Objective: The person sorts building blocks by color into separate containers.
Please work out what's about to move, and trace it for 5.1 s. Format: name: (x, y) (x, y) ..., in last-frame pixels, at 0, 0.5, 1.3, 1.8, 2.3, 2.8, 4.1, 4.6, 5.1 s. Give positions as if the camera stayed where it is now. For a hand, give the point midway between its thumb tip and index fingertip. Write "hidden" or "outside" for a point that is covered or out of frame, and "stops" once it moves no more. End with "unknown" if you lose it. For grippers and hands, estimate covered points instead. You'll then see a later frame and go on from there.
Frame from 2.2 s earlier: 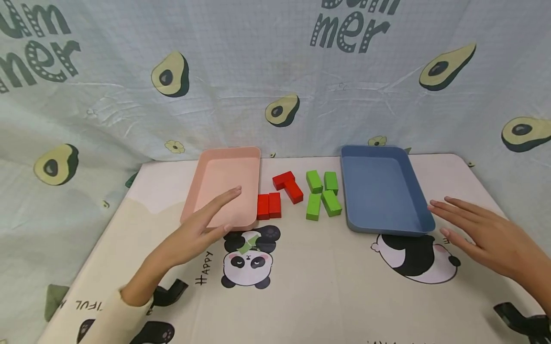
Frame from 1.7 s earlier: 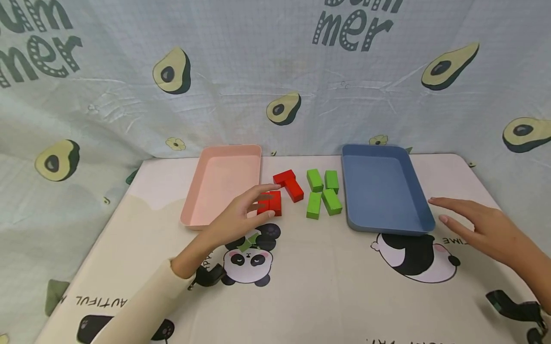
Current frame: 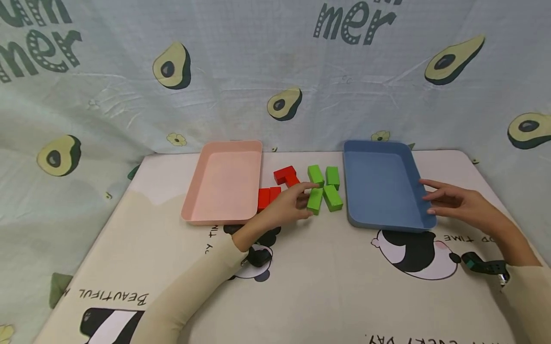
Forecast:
green block: (315, 201) (318, 204) (321, 209) (324, 205) (323, 205) (327, 205) (344, 206) (351, 204) (362, 201)
left hand: (313, 201) (316, 203) (319, 208) (321, 204) (322, 204) (326, 204) (343, 206) (349, 204) (359, 200)

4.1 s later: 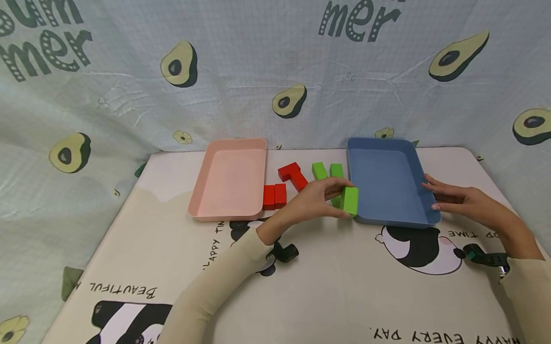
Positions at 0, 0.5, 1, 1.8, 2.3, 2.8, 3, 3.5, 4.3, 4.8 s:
green block: (350, 202) (356, 200) (367, 196) (374, 187) (379, 187) (387, 183) (391, 182) (396, 184) (405, 189) (398, 191)
left hand: (348, 202) (354, 200) (363, 196) (371, 186) (377, 186) (384, 183) (388, 182) (394, 183) (401, 187) (396, 188)

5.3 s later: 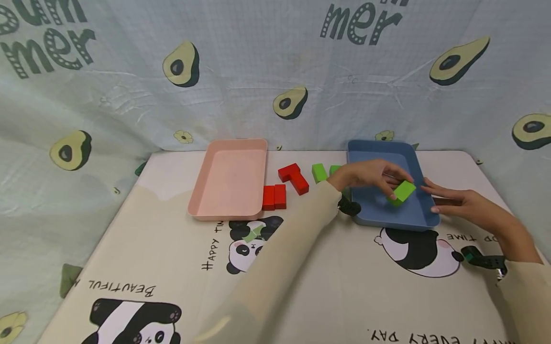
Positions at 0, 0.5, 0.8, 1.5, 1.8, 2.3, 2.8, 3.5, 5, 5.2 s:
green block: (403, 193) (406, 198) (408, 200) (393, 203) stops
left hand: (399, 191) (404, 195) (406, 197) (401, 193) (385, 182) (342, 179) (330, 191) (331, 194) (347, 205) (347, 199)

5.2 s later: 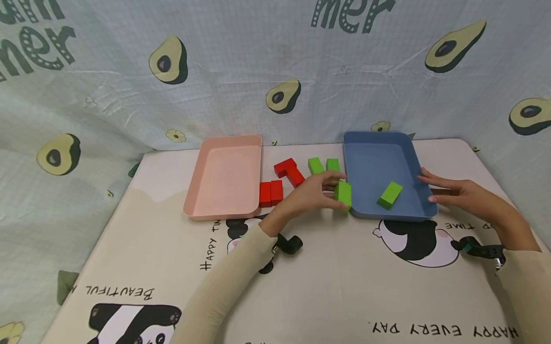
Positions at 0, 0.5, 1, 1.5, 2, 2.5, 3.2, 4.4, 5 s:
green block: (343, 196) (344, 184) (352, 179) (360, 179) (362, 179) (368, 179) (374, 181) (373, 183) (379, 180)
left hand: (343, 193) (344, 184) (352, 179) (359, 179) (363, 179) (367, 179) (373, 180) (374, 181) (380, 180)

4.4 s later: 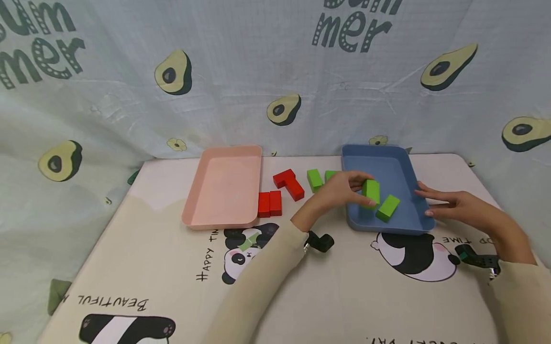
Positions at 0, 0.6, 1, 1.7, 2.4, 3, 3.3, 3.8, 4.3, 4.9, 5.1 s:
green block: (371, 194) (376, 192) (378, 188) (386, 184) (385, 186) (385, 188) (387, 184) (394, 181) stops
left hand: (372, 192) (377, 191) (379, 188) (386, 183) (384, 185) (383, 186) (386, 183) (392, 177) (395, 176) (392, 179) (392, 179)

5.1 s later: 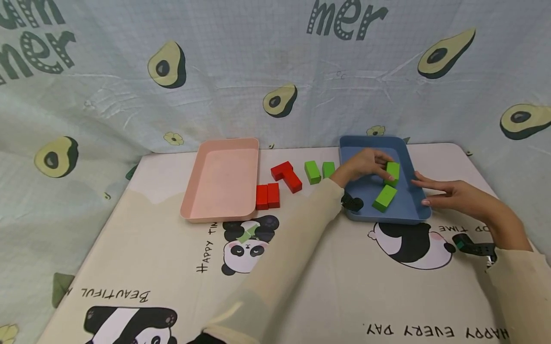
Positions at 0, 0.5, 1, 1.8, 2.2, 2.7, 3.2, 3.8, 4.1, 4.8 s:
green block: (313, 171) (313, 171) (313, 171) (313, 171) (314, 172) (313, 166) (315, 169) (317, 173) (319, 176) (324, 177)
left hand: (389, 170) (382, 159) (336, 158) (311, 166) (313, 170) (311, 164) (313, 167) (316, 172) (318, 175) (321, 177)

